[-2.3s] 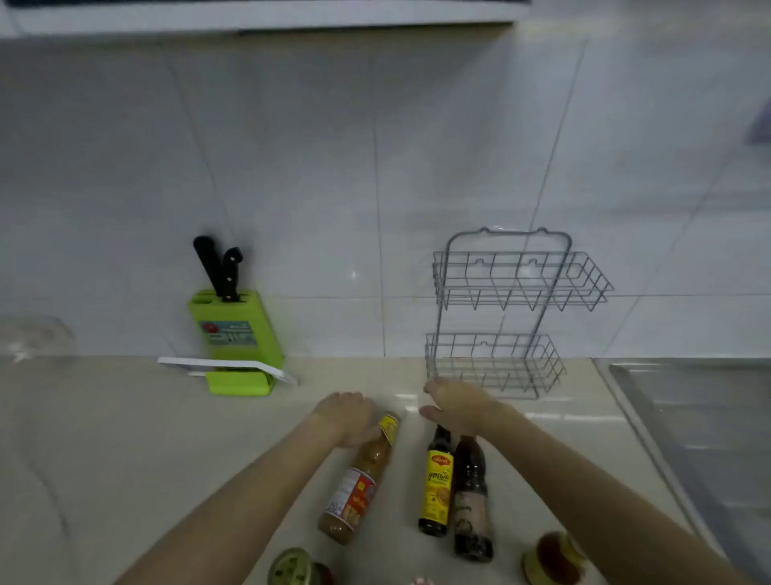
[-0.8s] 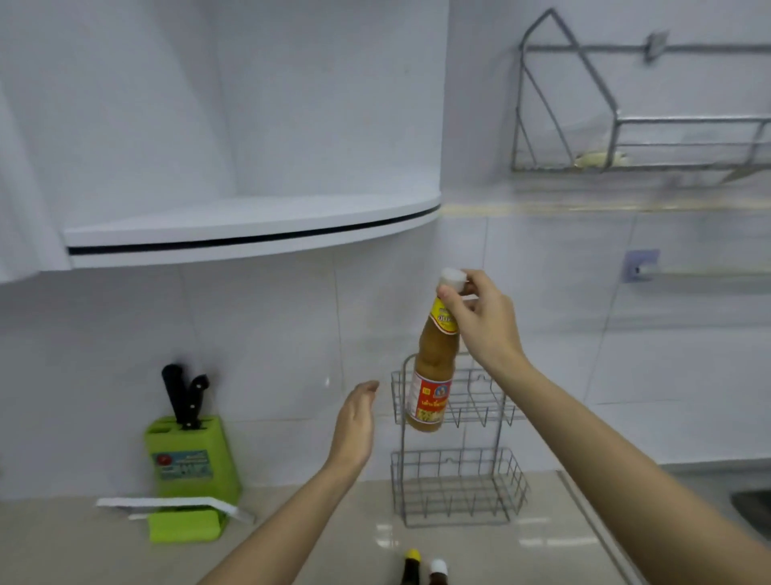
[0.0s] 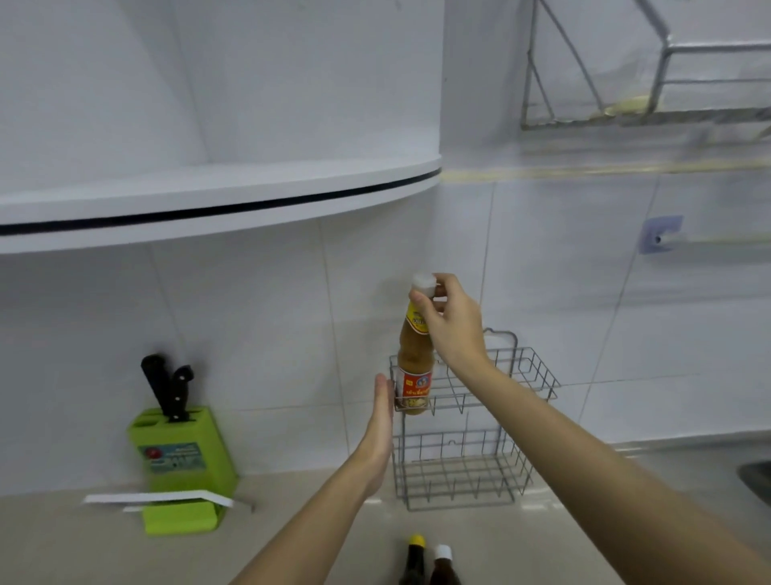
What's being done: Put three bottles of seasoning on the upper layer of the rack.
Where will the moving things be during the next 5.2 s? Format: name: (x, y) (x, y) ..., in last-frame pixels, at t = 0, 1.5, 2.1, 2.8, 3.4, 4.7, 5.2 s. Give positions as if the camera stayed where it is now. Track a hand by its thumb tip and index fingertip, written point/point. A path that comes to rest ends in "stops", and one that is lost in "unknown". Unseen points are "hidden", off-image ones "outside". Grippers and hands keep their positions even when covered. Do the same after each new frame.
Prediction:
Maggi sauce bottle with yellow cap: (414, 566) (414, 566) (412, 580) outside (478, 443) (460, 375) (455, 373)
dark fish sauce bottle with white cap: (445, 571) (445, 571) (445, 581) outside (545, 416) (499, 339) (486, 360)
left hand: (381, 375)/(392, 378) (398, 556)/(387, 560) (427, 563)/(410, 547) (410, 517)/(400, 515) (470, 342)/(455, 326) (458, 322)/(461, 314) (456, 314)/(455, 310)
right hand: (413, 290)/(425, 278) (437, 531)/(446, 511) (431, 556)/(447, 563) (454, 518)/(458, 518) (516, 311)/(520, 302) (485, 276)/(485, 267) (477, 305)/(472, 294)

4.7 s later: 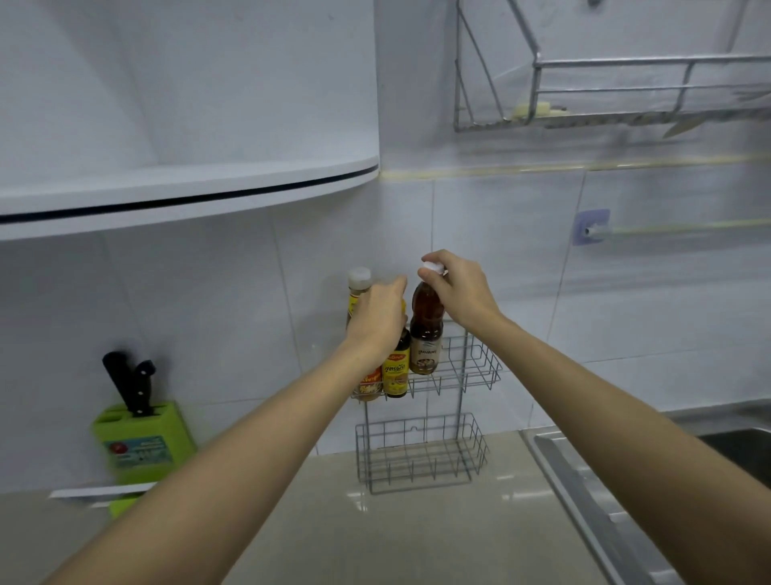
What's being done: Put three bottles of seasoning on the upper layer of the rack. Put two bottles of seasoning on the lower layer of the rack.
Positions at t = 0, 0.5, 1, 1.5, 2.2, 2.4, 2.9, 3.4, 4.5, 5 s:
dark fish sauce bottle with white cap: (426, 322) (424, 344) (425, 345) (427, 339) stops
Roza ketchup bottle with gold cap: hidden hidden hidden hidden outside outside outside outside outside (294, 546)
left hand: (401, 310)/(402, 302) (399, 303)/(398, 299) (397, 306)/(398, 301) (365, 337)/(367, 347) outside outside outside outside (260, 575)/(252, 563) (306, 542)/(305, 509)
right hand: (422, 267)/(425, 259) (419, 294)/(417, 285) (416, 303)/(415, 288) (436, 298)/(428, 294) outside outside outside (203, 493)/(220, 458) (212, 440)/(206, 453) (269, 493)/(294, 480)

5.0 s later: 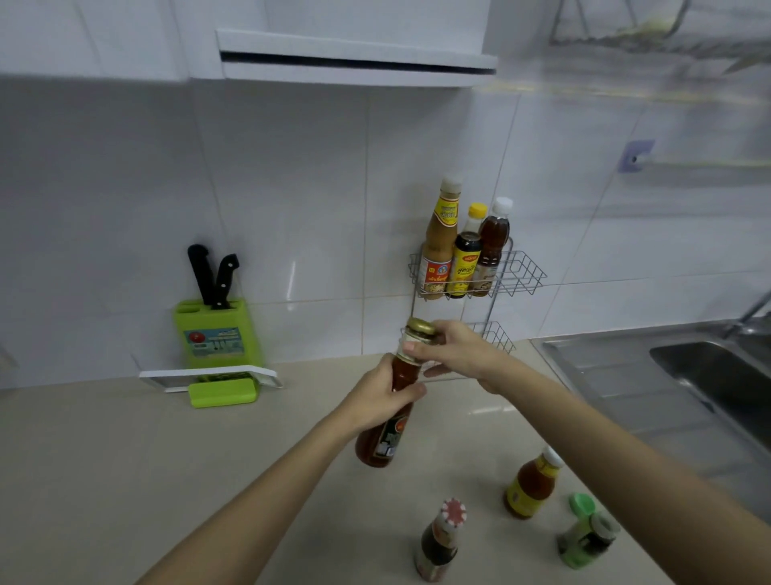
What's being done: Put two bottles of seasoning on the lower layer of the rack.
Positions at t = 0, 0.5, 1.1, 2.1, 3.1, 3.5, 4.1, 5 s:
Roza ketchup bottle with gold cap: (393, 400) (453, 352) (446, 320) (425, 330) (424, 336) stops
left hand: (428, 385)/(413, 368) (404, 389)/(408, 381) (421, 381)/(402, 352) (419, 383)/(416, 347) (419, 380)/(416, 351) (420, 379)/(415, 351) (414, 401)/(407, 382) (467, 553)/(458, 536)
right hand: (402, 348)/(409, 344) (461, 311)/(474, 313) (449, 323)/(457, 307) (421, 318)/(429, 313) (420, 323)/(426, 315) (418, 322)/(423, 311) (436, 345)/(446, 329) (449, 515)/(453, 496)

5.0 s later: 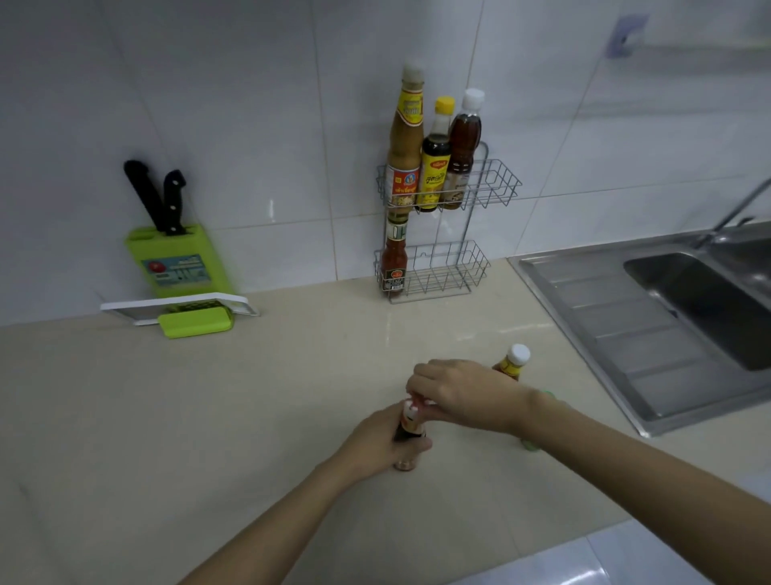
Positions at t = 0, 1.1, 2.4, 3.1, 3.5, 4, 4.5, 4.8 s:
dark oyster sauce bottle with red-and-white cap: (408, 434) (396, 390) (461, 240) (430, 240) (422, 242) (422, 243) (422, 242) (428, 238)
left hand: (432, 442)/(424, 429) (425, 363)/(412, 365) (394, 288)/(391, 286) (395, 295)/(397, 275) (392, 294)/(397, 271) (394, 295)/(395, 270) (393, 293)/(396, 276) (422, 333)/(421, 321)
right hand: (412, 410)/(417, 395) (390, 295)/(405, 292) (478, 218)/(488, 218) (437, 231)/(440, 223) (423, 229)/(423, 218) (421, 228)/(421, 220) (416, 230)/(424, 222) (449, 249)/(451, 249)

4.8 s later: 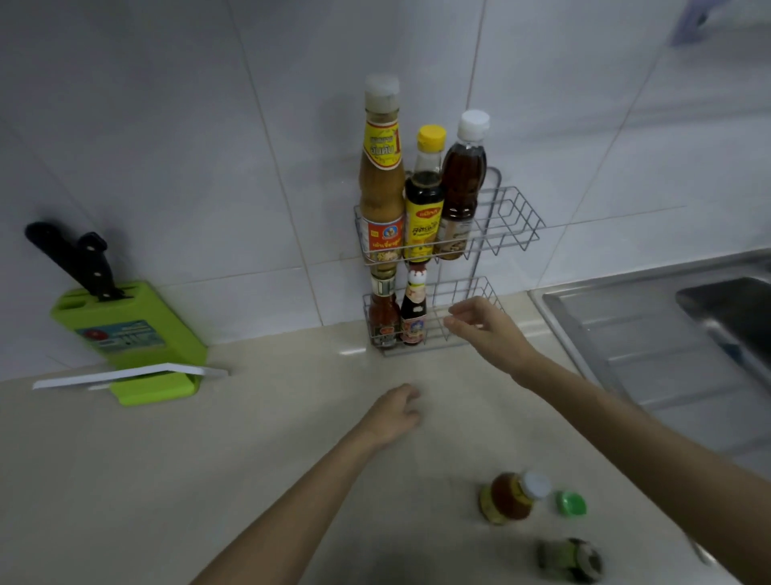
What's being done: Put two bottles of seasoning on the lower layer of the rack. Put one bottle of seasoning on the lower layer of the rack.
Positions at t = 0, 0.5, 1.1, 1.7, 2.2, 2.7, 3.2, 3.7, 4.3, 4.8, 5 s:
chili sauce bottle with yellow label and white cap: (510, 497) (513, 496) (477, 519) (445, 476) (426, 462) (443, 470) (395, 435) (410, 440) (438, 400) (480, 301) (467, 294)
left hand: (415, 417)/(416, 393) (534, 541)/(525, 497) (496, 560)/(490, 496) (461, 487)/(453, 451) (433, 478)/(439, 445) (444, 467)/(458, 453) (389, 399)/(425, 412) (405, 417)/(436, 417) (415, 399)/(425, 400) (364, 350)/(373, 348) (363, 330)/(367, 332)
right hand: (447, 318)/(451, 313) (535, 501)/(524, 471) (486, 514)/(503, 475) (380, 401)/(450, 395) (373, 398)/(430, 388) (384, 373)/(434, 381) (396, 336)/(449, 368) (410, 329)/(456, 360) (441, 342)/(448, 345) (488, 288)/(495, 282) (476, 284)/(482, 277)

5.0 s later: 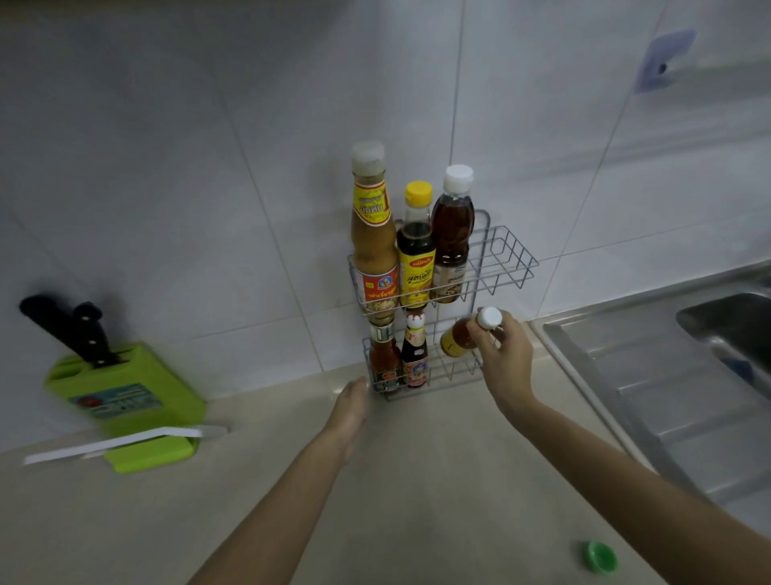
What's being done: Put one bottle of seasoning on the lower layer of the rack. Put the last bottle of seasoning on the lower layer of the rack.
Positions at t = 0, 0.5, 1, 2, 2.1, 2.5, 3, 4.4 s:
chili sauce bottle with yellow label and white cap: (465, 335) (447, 342) (440, 346) (445, 352) stops
green bottle cap: (600, 557) (600, 557) (600, 557) (600, 557) (603, 563) (652, 572) outside outside
left hand: (363, 378)/(367, 378) (356, 353)/(360, 369) (364, 356)/(373, 364) outside/(552, 561) outside/(584, 582) outside outside outside
right hand: (473, 325)/(478, 317) (445, 321)/(456, 321) (435, 330)/(447, 323) outside/(595, 540) outside/(605, 548) (648, 579)/(642, 552) outside outside

